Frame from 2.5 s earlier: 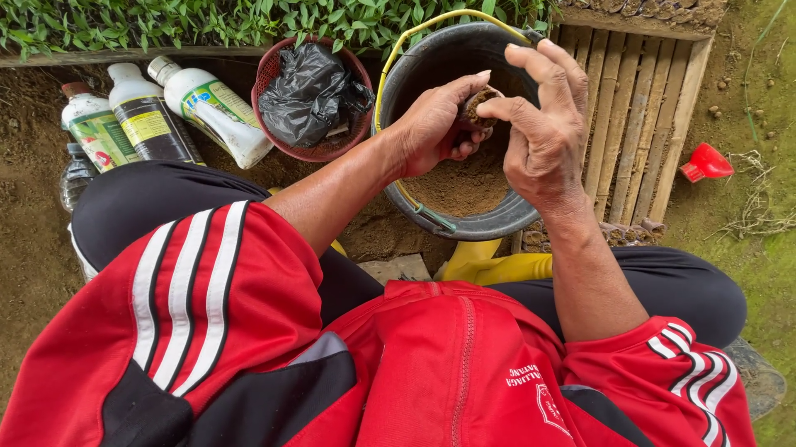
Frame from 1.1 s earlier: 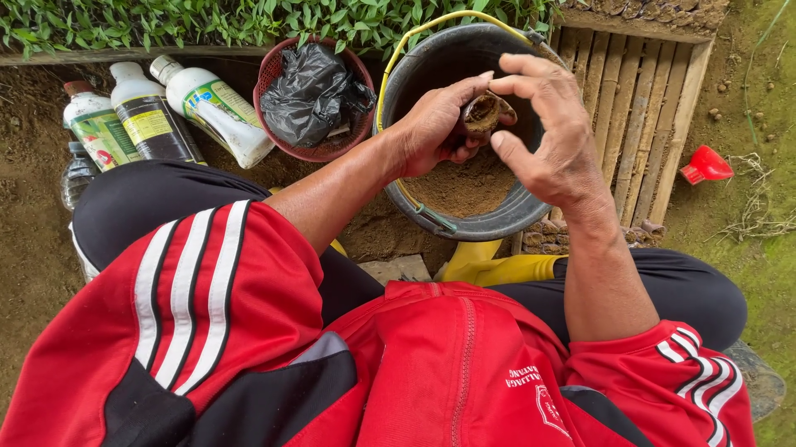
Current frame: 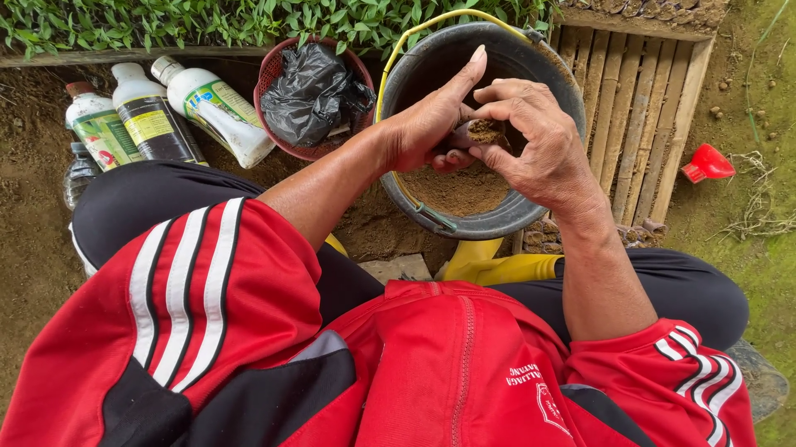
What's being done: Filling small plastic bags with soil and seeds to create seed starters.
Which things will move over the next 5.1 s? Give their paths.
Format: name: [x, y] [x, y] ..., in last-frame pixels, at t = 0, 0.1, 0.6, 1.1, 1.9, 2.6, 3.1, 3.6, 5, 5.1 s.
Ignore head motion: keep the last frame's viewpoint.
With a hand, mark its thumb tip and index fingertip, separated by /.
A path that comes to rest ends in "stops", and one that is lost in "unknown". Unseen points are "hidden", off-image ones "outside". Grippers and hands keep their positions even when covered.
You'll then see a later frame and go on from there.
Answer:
small soil-filled plastic bag: [479, 133] [479, 136] [477, 136] [483, 116] [471, 125] [468, 132] [466, 140] [471, 139] [676, 195] [685, 198]
left hand: [482, 49]/[491, 131] [483, 48]/[482, 131] [482, 53]/[477, 141] [486, 58]/[507, 127] [465, 65]/[482, 122] [471, 56]/[494, 126] [469, 57]/[487, 128] [467, 59]/[499, 133] [478, 152]/[482, 105] [474, 153]/[483, 109]
right hand: [469, 145]/[475, 113] [467, 148]/[472, 115] [473, 150]/[474, 110] [431, 196]/[438, 169] [509, 112]/[486, 94] [497, 143]/[462, 104] [488, 151]/[457, 118] [483, 154]/[457, 118] unknown

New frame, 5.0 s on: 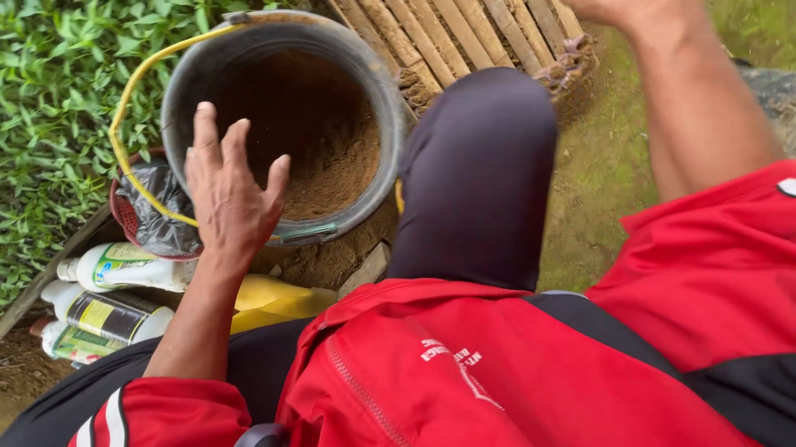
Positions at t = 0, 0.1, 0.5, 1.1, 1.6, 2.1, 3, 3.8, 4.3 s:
small soil-filled plastic bag: [526, 20] [542, 12] [521, 77] [494, 109] [490, 113] [499, 97] [488, 104] [497, 102] [492, 110]
left hand: [284, 159]/[244, 122] [282, 161]/[244, 126] [273, 159]/[248, 135] [271, 161]/[250, 139] [272, 159]/[251, 137] [272, 157]/[252, 137] [273, 160]/[252, 138] stops

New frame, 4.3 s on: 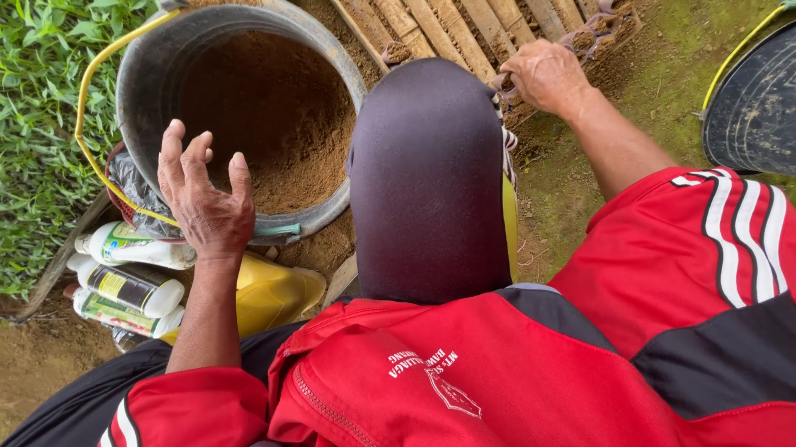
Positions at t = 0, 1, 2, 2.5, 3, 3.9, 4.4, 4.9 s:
left hand: [233, 158]/[210, 138] [235, 157]/[210, 137] [237, 154]/[216, 137] [247, 182]/[239, 140] [21, 223]/[41, 230] [196, 192]/[197, 175] [230, 175]/[244, 168] [232, 173]/[249, 169]
right hand: [510, 69]/[511, 72] [518, 78]/[501, 66] [529, 66]/[513, 55] [521, 34]/outside [318, 20]/outside [326, 46]/outside [329, 63]/[304, 15] [338, 66]/[311, 21]

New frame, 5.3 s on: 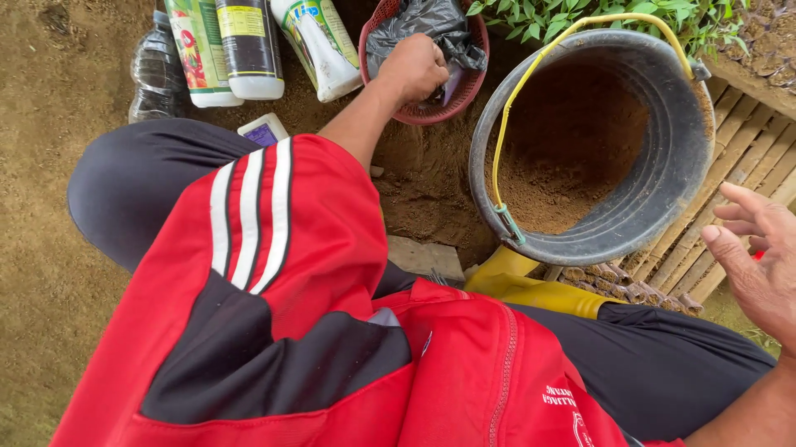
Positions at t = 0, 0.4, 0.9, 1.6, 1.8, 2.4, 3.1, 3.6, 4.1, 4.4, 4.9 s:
small clear plastic bag: [450, 82] [466, 64] [475, 54] [471, 39] [572, 40] [581, 145] [581, 134] [598, 155] [604, 113] [604, 102] [604, 103]
left hand: [443, 75]/[443, 86] [452, 64]/[452, 73] [457, 53]/[454, 60] [430, 40]/[438, 40] [563, 31]/[545, 39] [577, 142]/[589, 111] [570, 138]/[561, 121] [604, 150]/[594, 157] [589, 104]/[589, 110] [589, 95]/[589, 100] [590, 94]/[590, 100]
right hand: [710, 231]/[726, 188] [711, 235]/[734, 189] [708, 232]/[731, 186] [707, 230]/[724, 187] [705, 227]/[718, 187] [676, 214]/[682, 185] [573, 165]/[576, 169] [594, 159]/[591, 164] [571, 146]/[589, 127] [570, 138]/[590, 132] [602, 136]/[602, 128]

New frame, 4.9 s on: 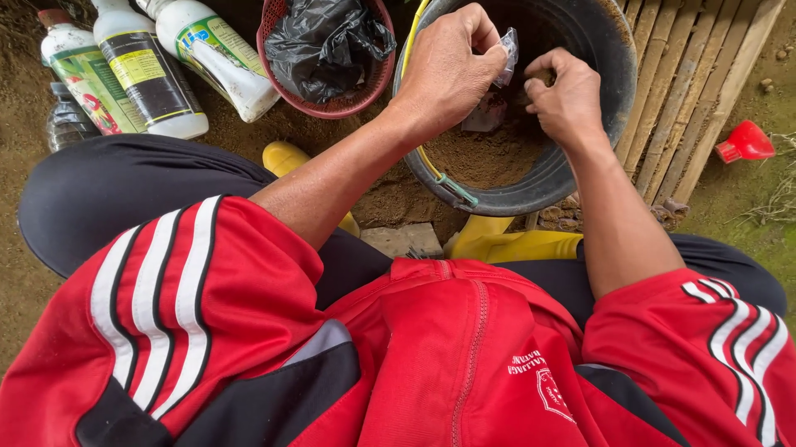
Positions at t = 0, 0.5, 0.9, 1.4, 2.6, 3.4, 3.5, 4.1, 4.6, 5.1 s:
small clear plastic bag: [505, 58] [511, 74] [529, 83] [547, 82] [560, 80] [555, 79] [556, 77] [551, 72] [548, 77] [544, 73]
left hand: [490, 53]/[491, 60] [499, 64]/[501, 77] [524, 74]/[526, 87] [538, 75]/[537, 84] [543, 86]/[542, 96] [542, 76]/[537, 91] [539, 70]/[536, 85] [541, 65]/[540, 75] [558, 63]/[539, 84] [543, 70]/[540, 81]
right hand: [528, 84]/[525, 75] [599, 89]/[596, 100] [584, 78]/[564, 79] [566, 83]/[558, 88] [574, 73]/[569, 75] [569, 71]/[567, 73] [576, 66]/[571, 70] [571, 68]/[560, 69] [546, 77]/[541, 68] [541, 79]/[529, 90]

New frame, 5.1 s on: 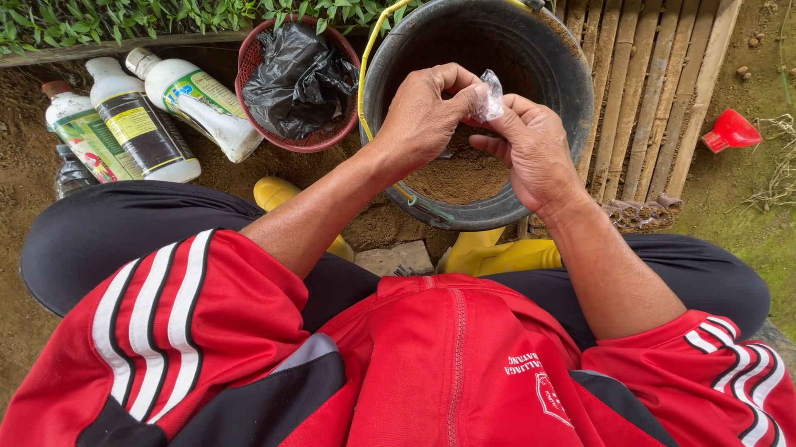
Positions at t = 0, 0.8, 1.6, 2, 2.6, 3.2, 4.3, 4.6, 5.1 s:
small clear plastic bag: [488, 98] [497, 88] [487, 95] [475, 93] [497, 88] [493, 85] [445, 31] [484, 73] [513, 61]
left hand: [485, 96]/[484, 105] [478, 65]/[474, 81] [485, 66]/[479, 83] [475, 63]/[470, 76] [485, 77]/[511, 89] [477, 97]/[509, 82] [458, 84]/[459, 37] [472, 99]/[488, 82] [504, 102]/[507, 90]
right hand: [486, 104]/[478, 113] [492, 100]/[482, 103] [488, 104]/[476, 111] [491, 97]/[488, 92] [501, 81]/[502, 93] [513, 77]/[508, 79] [462, 66]/[465, 76] outside/[597, 12] outside/[588, 13]

